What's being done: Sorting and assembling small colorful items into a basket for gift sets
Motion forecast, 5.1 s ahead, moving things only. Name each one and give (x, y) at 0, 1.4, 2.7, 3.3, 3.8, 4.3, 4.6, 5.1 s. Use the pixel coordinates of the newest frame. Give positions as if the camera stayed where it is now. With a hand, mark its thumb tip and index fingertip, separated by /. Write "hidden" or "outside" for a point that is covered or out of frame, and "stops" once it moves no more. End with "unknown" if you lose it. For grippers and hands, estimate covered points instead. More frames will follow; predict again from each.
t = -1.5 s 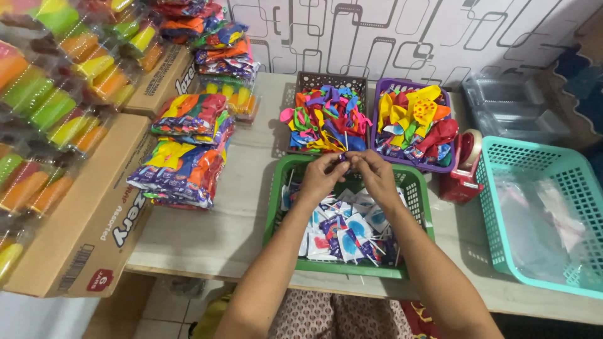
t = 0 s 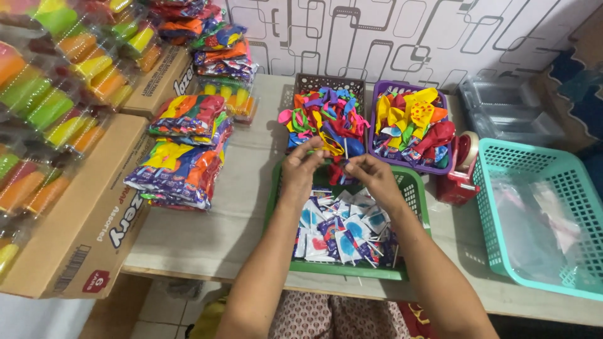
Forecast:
red balloon: (336, 172) (331, 157) (326, 146) (334, 152) (343, 150) (342, 150) (350, 146) (355, 141)
purple-wrapped lollipop: (347, 163) (350, 170) (340, 178) (341, 177) (346, 174) (347, 176) (347, 172) (349, 169)
left hand: (321, 153)/(318, 139) (321, 151)/(327, 146) (332, 160)/(316, 134) (339, 169)/(330, 138) (338, 165)/(334, 156) (342, 165)/(343, 164) (342, 164)/(342, 165) (344, 168)/(343, 159)
right hand: (345, 167)/(346, 163) (351, 170)/(350, 166) (342, 182)/(342, 179) (341, 180)/(344, 165) (351, 168)/(353, 162) (351, 169)/(354, 166) (353, 169)/(356, 161) (352, 164)/(356, 159)

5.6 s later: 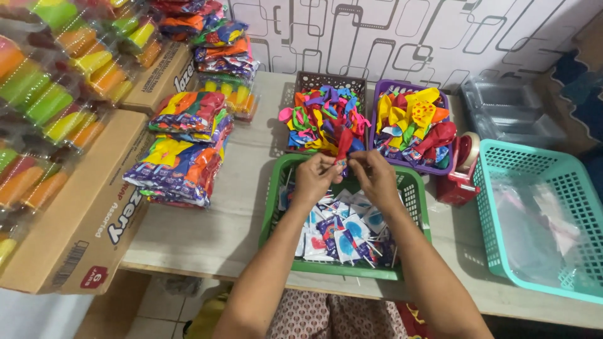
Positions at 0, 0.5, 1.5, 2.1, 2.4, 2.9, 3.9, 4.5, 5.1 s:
red balloon: (345, 143) (350, 146) (442, 114) (435, 101) (429, 101) stops
dark blue balloon: (357, 145) (357, 145) (357, 145) (357, 145) (357, 145) (357, 145) (357, 154) (295, 144) (316, 148)
purple-wrapped lollipop: (343, 169) (341, 169) (421, 135) hidden hidden hidden hidden hidden hidden
left hand: (341, 168)/(337, 162) (336, 168)/(336, 164) (349, 160)/(352, 147) (414, 132)/(418, 116) (418, 126)/(408, 114) (390, 111)/(398, 99) (343, 164)/(349, 159) (316, 146)/(309, 147) (336, 151)/(325, 151)
right hand: (349, 163)/(350, 156) (350, 164)/(352, 166) (420, 132)/(434, 125) (429, 129)/(434, 114) (425, 131)/(426, 115) (442, 122)/(437, 111) (359, 140)/(355, 137) (347, 203)/(344, 196) (350, 170)/(344, 166)

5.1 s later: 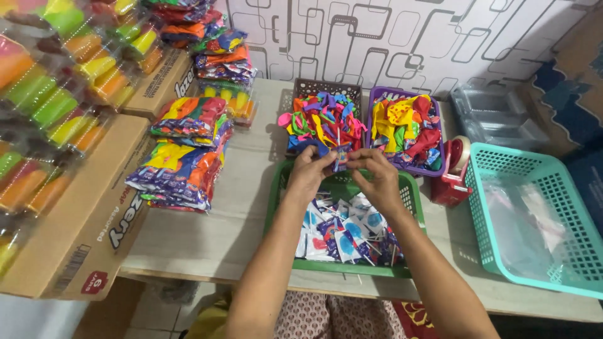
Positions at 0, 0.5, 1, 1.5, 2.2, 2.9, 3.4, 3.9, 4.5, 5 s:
dark blue balloon: (316, 149) (321, 148) (327, 149) (324, 151) (321, 138) (335, 139) (335, 141) (341, 139) (351, 133) (354, 127)
purple-wrapped lollipop: (340, 159) (341, 166) (342, 163) (342, 165) (338, 175) (343, 170) (344, 169) (350, 173) (353, 168) (351, 165)
left hand: (336, 151)/(325, 151) (341, 163)/(330, 161) (340, 160)/(331, 160) (338, 159)/(329, 156) (325, 146)/(322, 135) (347, 160)/(337, 142) (346, 163)/(337, 148) (346, 163)/(345, 160) (347, 161)/(348, 163) (352, 165)/(342, 158)
right hand: (350, 169)/(345, 165) (340, 169)/(344, 160) (345, 163)/(347, 159) (345, 171)/(344, 162) (342, 178)/(339, 176) (343, 170)/(346, 162) (347, 168)/(349, 158) (355, 164)/(356, 161) (359, 156)/(359, 157) (356, 152)/(356, 154)

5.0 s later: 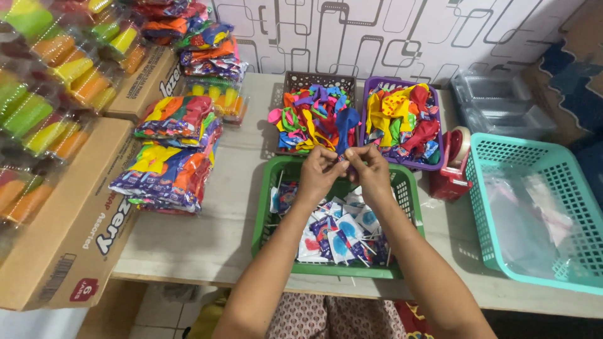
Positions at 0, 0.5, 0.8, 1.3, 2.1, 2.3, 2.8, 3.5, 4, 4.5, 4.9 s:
dark blue balloon: (346, 125) (348, 137) (332, 126) (322, 140) (437, 98) (422, 105) stops
light blue patterned balloon: hidden hidden hidden hidden hidden hidden hidden (301, 133) (330, 171) (309, 179) (317, 198)
purple-wrapped lollipop: (345, 165) (339, 167) (334, 163) (329, 178) (416, 133) hidden hidden hidden hidden hidden hidden
left hand: (346, 164)/(335, 157) (337, 167)/(332, 162) (331, 157)/(324, 154) (319, 138)/(325, 132) (320, 129)/(314, 115) (299, 128)/(294, 116) (270, 137)/(273, 130) (298, 121)/(300, 113) (326, 185)/(325, 160) (312, 186)/(316, 167) (322, 180)/(327, 181)
right hand: (349, 151)/(350, 153) (341, 157)/(346, 159) (339, 162)/(343, 158) (333, 180)/(335, 172) (421, 131)/(427, 126) (415, 135)/(415, 129) (349, 151)/(347, 146) (335, 174)/(333, 164) (342, 165)/(343, 157) (360, 231)/(350, 225) (370, 193)/(367, 193)

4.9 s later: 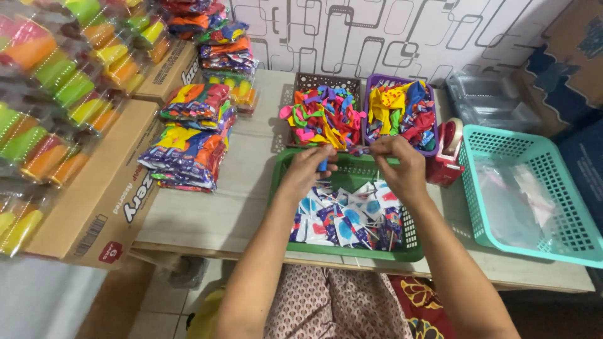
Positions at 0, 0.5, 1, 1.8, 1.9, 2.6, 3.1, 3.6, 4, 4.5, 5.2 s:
light blue patterned balloon: (323, 165) (323, 143) (327, 138) (324, 118) (324, 110) (333, 123) (336, 124) (338, 123) (347, 118) (346, 120) (361, 108)
purple-wrapped lollipop: (361, 150) (341, 142) (346, 138) (342, 151) (340, 152) (347, 148) (345, 147) (347, 146) (351, 149) (351, 149) (357, 144)
left hand: (329, 147)/(332, 151) (336, 142)/(335, 134) (343, 140)/(341, 134) (322, 120)/(326, 106) (328, 115)/(327, 96) (343, 138)/(336, 104) (344, 139)/(340, 109) (350, 139)/(338, 104) (346, 143)/(347, 138) (348, 136)/(349, 135) (350, 137)/(351, 131)
right hand: (373, 154)/(370, 152) (347, 146)/(348, 137) (344, 143)/(347, 139) (341, 154)/(343, 148) (339, 155)/(340, 147) (345, 148)/(346, 141) (345, 150)/(350, 135) (346, 149)/(349, 136) (356, 145)/(356, 140) (356, 146)/(356, 146) (361, 137)/(363, 138)

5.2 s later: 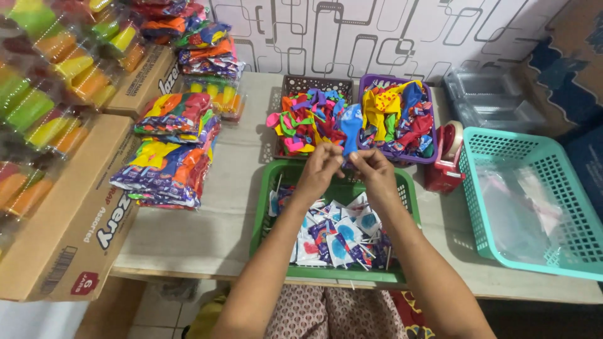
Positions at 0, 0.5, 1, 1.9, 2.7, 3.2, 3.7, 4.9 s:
light blue patterned balloon: (351, 126) (344, 138) (341, 133) (362, 117) (416, 99) (413, 94) stops
purple-wrapped lollipop: (348, 163) (338, 166) (337, 165) (362, 155) hidden hidden hidden hidden
bunch of assorted colorful balloons: (309, 118) (309, 118) (309, 118) (309, 118) (313, 116) (317, 114) (313, 104) (314, 111)
left hand: (340, 157)/(341, 150) (337, 165)/(334, 155) (334, 159)/(329, 151) (318, 115)/(320, 111) (326, 143)/(333, 128) (305, 91)/(318, 85) (304, 72)/(308, 71) (302, 114)/(309, 101)
right hand: (352, 155)/(354, 155) (341, 162)/(341, 162) (343, 162)/(345, 162) (364, 148)/(370, 139) (413, 119)/(415, 113) (357, 119)/(354, 113) (354, 119)/(352, 115) (344, 116)/(336, 108)

